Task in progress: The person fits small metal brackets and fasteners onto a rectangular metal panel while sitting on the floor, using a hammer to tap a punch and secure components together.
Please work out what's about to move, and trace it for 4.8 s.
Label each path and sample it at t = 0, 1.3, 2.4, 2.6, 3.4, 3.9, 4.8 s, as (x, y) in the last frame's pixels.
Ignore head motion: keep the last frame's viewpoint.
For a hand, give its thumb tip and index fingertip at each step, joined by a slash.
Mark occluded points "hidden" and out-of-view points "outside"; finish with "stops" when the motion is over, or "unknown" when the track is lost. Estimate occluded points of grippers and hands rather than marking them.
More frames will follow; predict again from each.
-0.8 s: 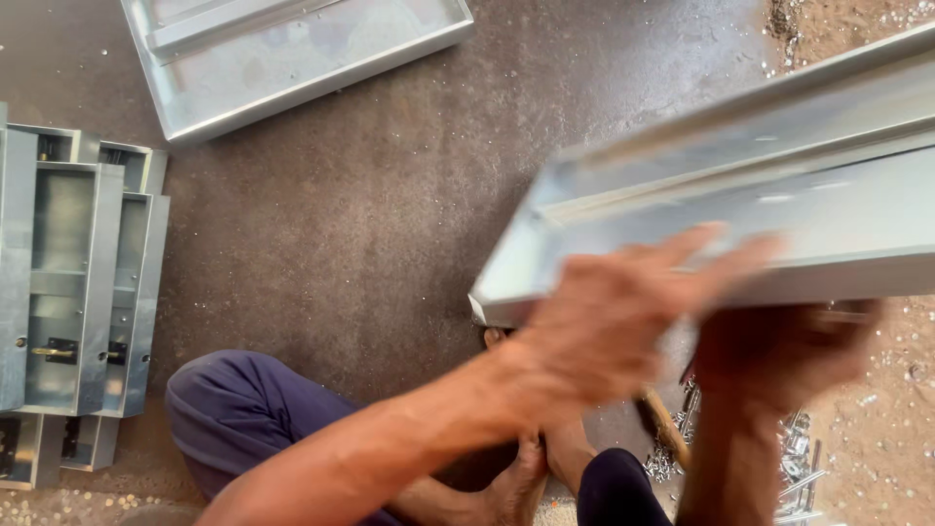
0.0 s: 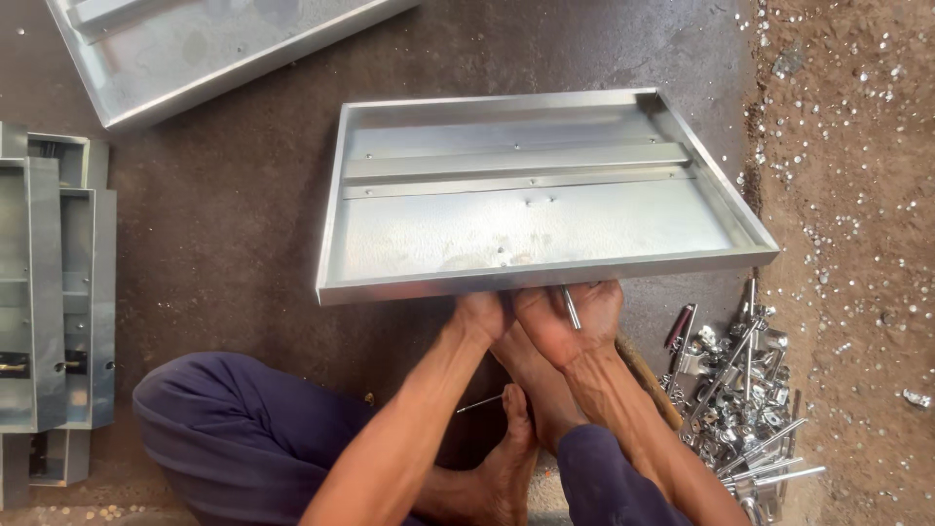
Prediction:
rectangular metal panel: (529, 190) (482, 164) (500, 172) (503, 173) (508, 166) (532, 158) (562, 159)
wooden-handled hammer: (647, 383) (608, 305) (595, 199) (621, 207) (695, 178) (676, 188) (598, 228)
left hand: (483, 248)/(500, 244) (473, 245)/(495, 236) (481, 236)/(500, 231) (481, 235)/(500, 231) (488, 236)/(506, 236) (499, 241)/(518, 238) (511, 244)/(573, 225)
right hand: (598, 238)/(564, 225) (622, 338)/(646, 327) (602, 296)/(595, 318) (617, 307)/(610, 323) (629, 292)/(659, 278) (639, 273)/(659, 270) (623, 296)/(616, 324)

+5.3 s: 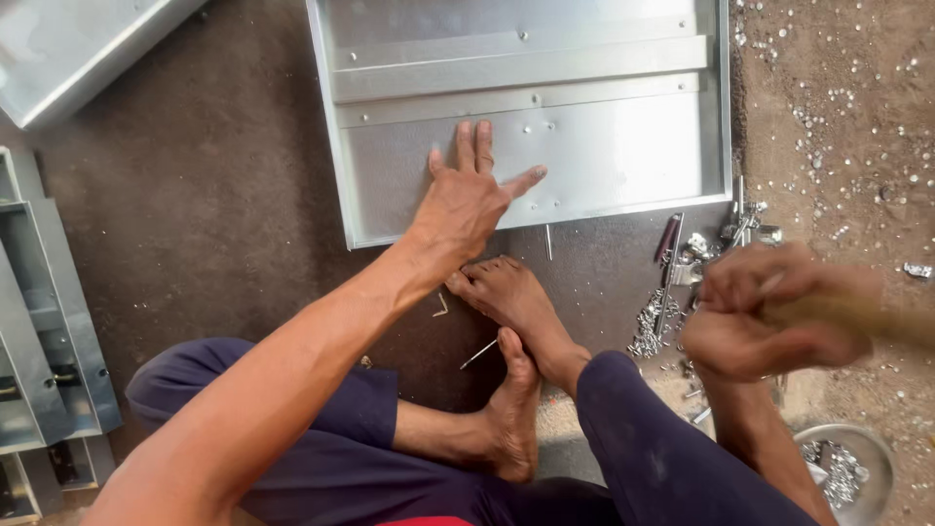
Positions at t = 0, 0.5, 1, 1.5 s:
rectangular metal panel: (526, 85) (510, 45) outside outside
wooden-handled hammer: (855, 317) (605, 295) (575, 265) (575, 265)
left hand: (484, 194)/(547, 162) (462, 164)/(497, 119) outside outside
right hand: (588, 251)/(592, 259) (622, 335)/(637, 330) (567, 201)/(567, 185) outside

